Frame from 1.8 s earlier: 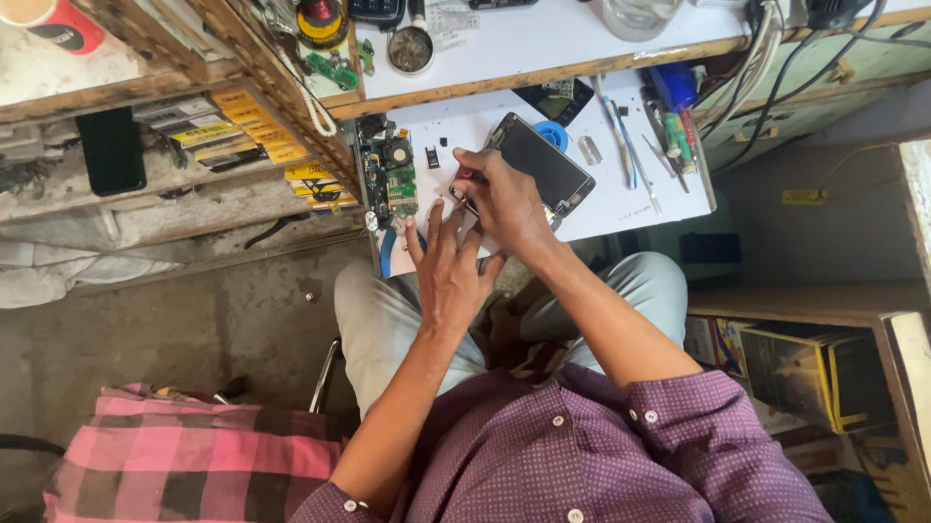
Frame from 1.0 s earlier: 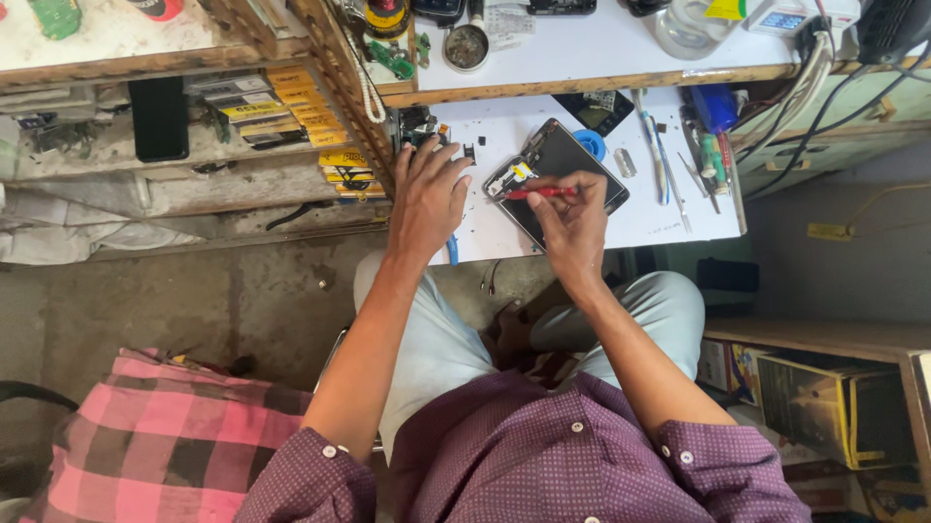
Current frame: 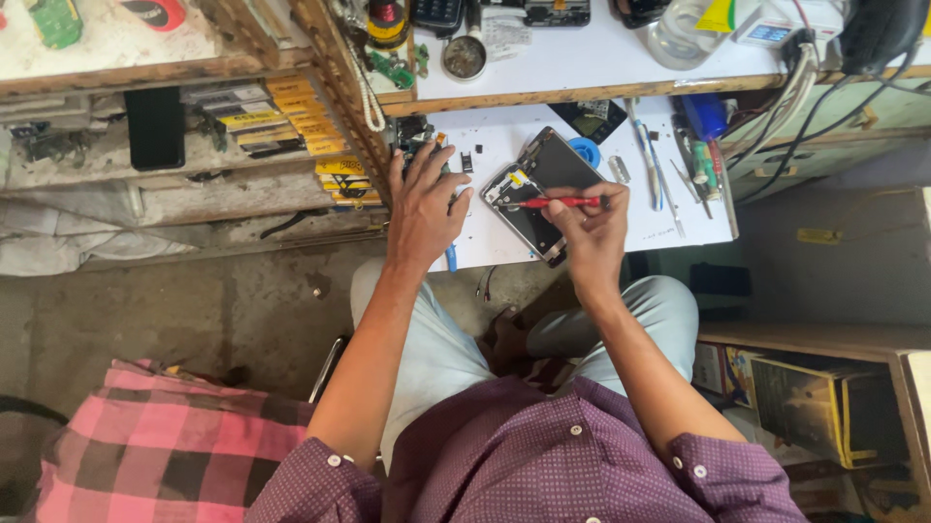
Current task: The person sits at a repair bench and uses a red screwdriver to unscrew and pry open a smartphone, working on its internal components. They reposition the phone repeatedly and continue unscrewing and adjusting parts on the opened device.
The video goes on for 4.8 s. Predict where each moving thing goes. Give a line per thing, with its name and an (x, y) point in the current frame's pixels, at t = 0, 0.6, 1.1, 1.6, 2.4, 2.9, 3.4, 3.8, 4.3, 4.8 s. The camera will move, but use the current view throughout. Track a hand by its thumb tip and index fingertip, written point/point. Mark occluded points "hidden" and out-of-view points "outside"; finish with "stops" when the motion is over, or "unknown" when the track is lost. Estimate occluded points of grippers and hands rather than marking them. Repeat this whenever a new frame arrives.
red screwdriver: (557, 202) (576, 209) (578, 214) (575, 216) (576, 217) (574, 219) (576, 218) (589, 174) (553, 170) (552, 168)
left hand: (470, 192)/(466, 184) (523, 220)/(521, 209) (491, 233)/(486, 229) (504, 221)/(501, 211) (517, 228)/(514, 226) (515, 234)/(510, 226) (521, 235)/(517, 223) (530, 228)/(508, 184) stops
right hand: (557, 205)/(588, 195) (589, 206)/(614, 197) (587, 210)/(615, 201) (587, 212)/(612, 201) (585, 213)/(608, 199) (578, 215)/(605, 200) (582, 213)/(609, 198) (586, 174)/(620, 141) (552, 177)/(564, 150) (549, 173)/(560, 145)

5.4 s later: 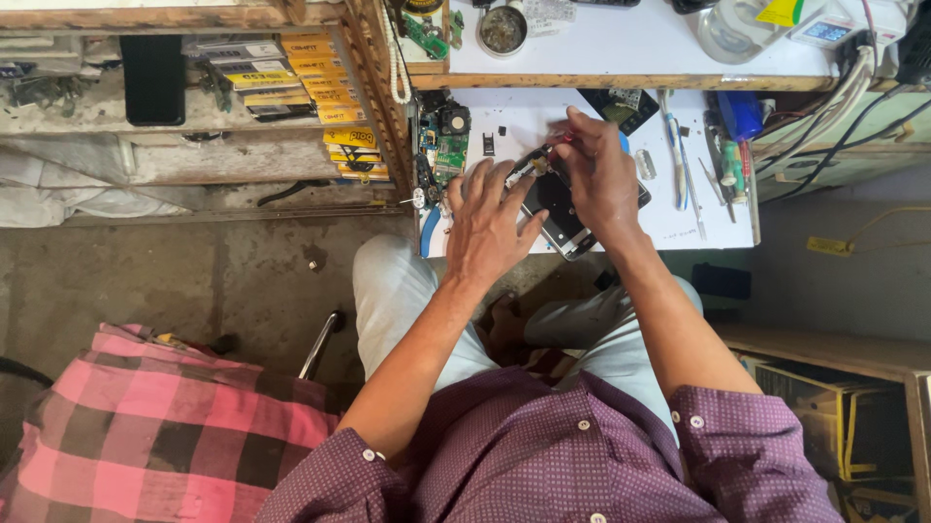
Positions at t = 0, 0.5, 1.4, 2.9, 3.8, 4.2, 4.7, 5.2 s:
red screwdriver: (559, 147) (553, 139) (554, 138) (551, 145) (567, 142) (597, 164) (582, 187) (568, 199)
left hand: (543, 215)/(527, 173) (544, 219)/(527, 175) (543, 219)/(527, 173) (544, 222)/(525, 176) (543, 218)/(525, 174) (508, 186)/(505, 153) (461, 176)/(452, 137) (465, 178)/(468, 147)
right hand: (560, 146)/(572, 111) (555, 152)/(558, 121) (548, 145)/(561, 117) (539, 145)/(561, 118) (553, 148)/(580, 102) (584, 166)/(631, 130) (573, 188)/(611, 171) (562, 202)/(593, 185)

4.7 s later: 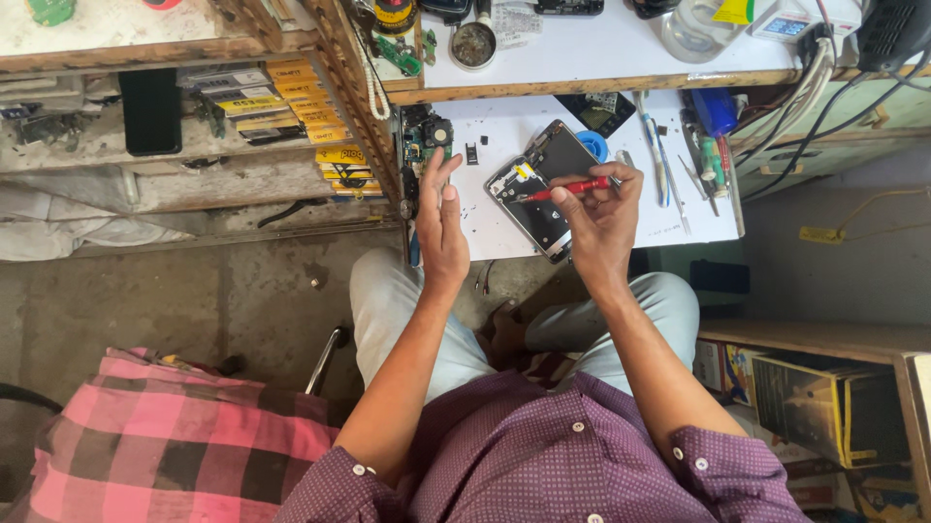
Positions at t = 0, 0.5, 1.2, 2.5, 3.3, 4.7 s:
red screwdriver: (567, 190) (554, 203) (548, 206) (563, 199) (565, 199) (608, 148)
left hand: (448, 186)/(438, 150) (453, 188)/(455, 158) (478, 191)/(476, 166) (509, 215)/(508, 207) (510, 216)/(504, 212) (532, 226)/(520, 188)
right hand: (558, 192)/(595, 173) (549, 206)/(578, 188) (544, 205)/(569, 188) (574, 190)/(598, 177) (573, 192)/(598, 178) (602, 147)/(654, 107)

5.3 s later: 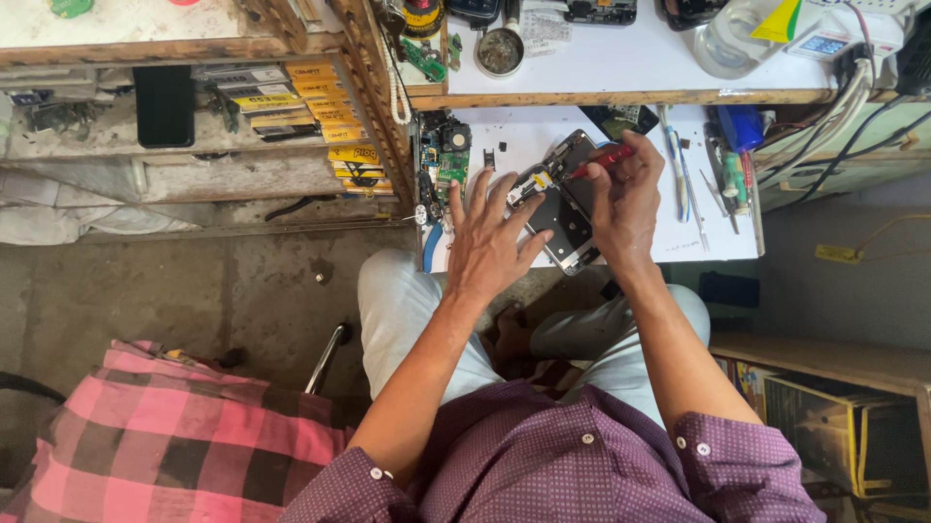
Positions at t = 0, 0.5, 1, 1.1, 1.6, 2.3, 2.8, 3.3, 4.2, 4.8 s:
red screwdriver: (599, 161) (607, 160) (604, 163) (602, 164) (600, 162) (590, 160) (574, 175) (568, 174) (545, 173) (539, 180)
left hand: (548, 236)/(539, 198) (545, 235)/(514, 173) (548, 237)/(514, 168) (549, 237)/(514, 167) (548, 237)/(533, 197) (549, 235)/(516, 169) (548, 237)/(511, 162) stops
right hand: (594, 167)/(630, 132) (601, 159)/(647, 125) (600, 162)/(642, 128) (598, 165)/(639, 129) (596, 164)/(634, 131) (587, 164)/(621, 131) (571, 183)/(599, 147) (563, 186)/(589, 152) (549, 191)/(557, 162) (536, 185)/(545, 161)

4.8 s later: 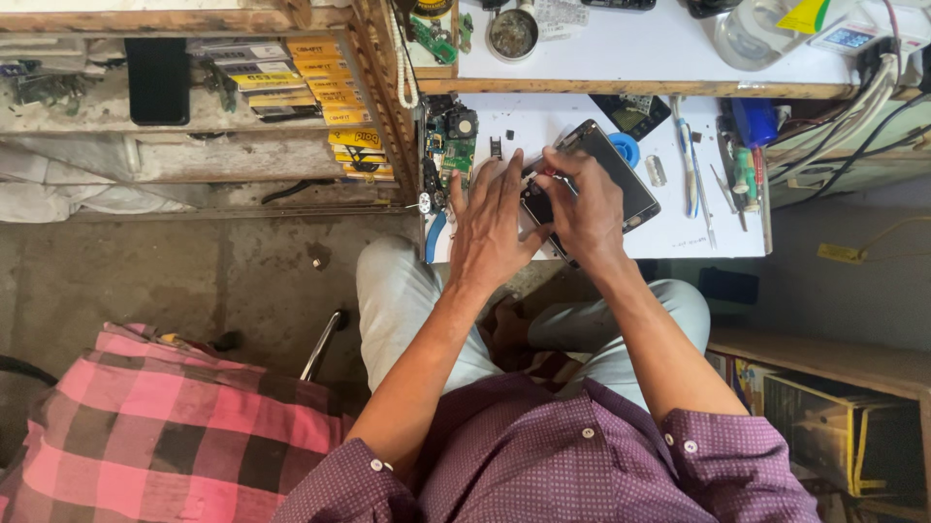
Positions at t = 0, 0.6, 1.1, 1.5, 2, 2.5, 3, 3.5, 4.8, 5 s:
red screwdriver: (545, 170) (552, 162) (550, 165) (554, 165) (557, 171) (556, 162) (563, 159) (616, 153) (628, 180) (625, 182)
left hand: (549, 229)/(512, 152) (551, 230)/(512, 151) (549, 229)/(511, 152) (549, 230)/(509, 150) (551, 230)/(509, 151) (549, 229)/(509, 150) (549, 225)/(509, 147) (550, 226)/(517, 149) (549, 226)/(530, 174) (550, 226)/(530, 175)
right hand: (542, 175)/(552, 151) (546, 170)/(564, 141) (542, 173)/(558, 144) (546, 173)/(560, 146) (541, 174)/(566, 150) (545, 173)/(570, 143) (550, 174)/(579, 127) (604, 156)/(661, 114) (621, 192)/(655, 154) (617, 192)/(650, 155)

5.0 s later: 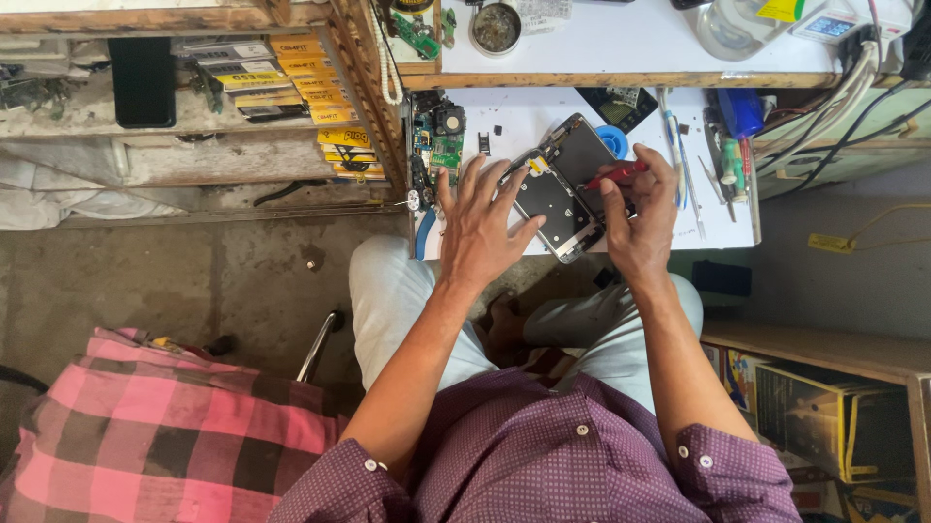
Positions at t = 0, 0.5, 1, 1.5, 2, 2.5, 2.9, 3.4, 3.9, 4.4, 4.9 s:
red screwdriver: (615, 176) (610, 178) (596, 171) (598, 167) (603, 170) (598, 169) (589, 178) (591, 179) (594, 179) (600, 178) (600, 172)
right hand: (607, 186)/(639, 148) (598, 186)/(629, 153) (597, 181)/(608, 146) (588, 173)/(604, 141) (587, 172)/(617, 145) (588, 172)/(610, 146) (581, 181)/(597, 155) (580, 181)/(599, 158) (579, 180)/(603, 158) (590, 179)/(617, 155) (591, 182)/(621, 147)

